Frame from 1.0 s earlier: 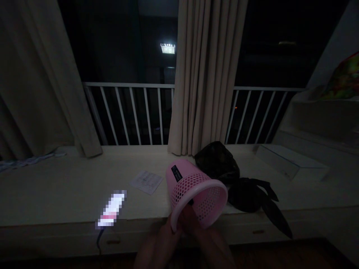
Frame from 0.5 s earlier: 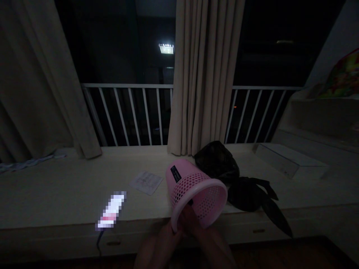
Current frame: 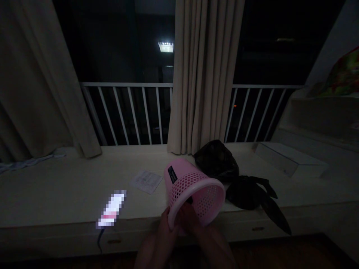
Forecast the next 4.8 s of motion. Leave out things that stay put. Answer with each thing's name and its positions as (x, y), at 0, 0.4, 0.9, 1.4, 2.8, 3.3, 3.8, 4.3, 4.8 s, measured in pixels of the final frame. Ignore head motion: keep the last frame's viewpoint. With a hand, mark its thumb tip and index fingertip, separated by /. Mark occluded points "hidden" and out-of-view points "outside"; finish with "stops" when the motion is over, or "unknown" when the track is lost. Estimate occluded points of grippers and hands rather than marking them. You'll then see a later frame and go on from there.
left hand: (177, 218)/(170, 206) (172, 217)/(166, 204) stops
right hand: (181, 214)/(173, 207) (178, 209)/(174, 208) (179, 209)/(176, 206) (179, 208)/(177, 204) stops

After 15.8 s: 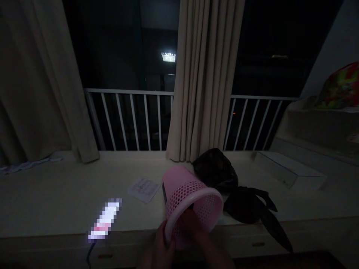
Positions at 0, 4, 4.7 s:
right hand: (179, 217)/(177, 216) (183, 220)/(177, 213) (185, 228)/(180, 220)

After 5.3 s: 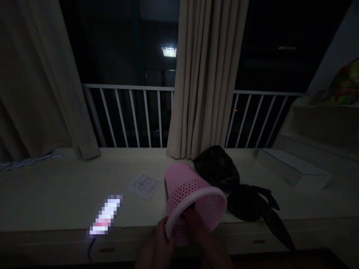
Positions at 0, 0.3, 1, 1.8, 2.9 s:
right hand: (185, 222)/(180, 215) (185, 224)/(180, 215) (191, 232)/(186, 221) (189, 231)/(182, 217) (183, 220)/(177, 211)

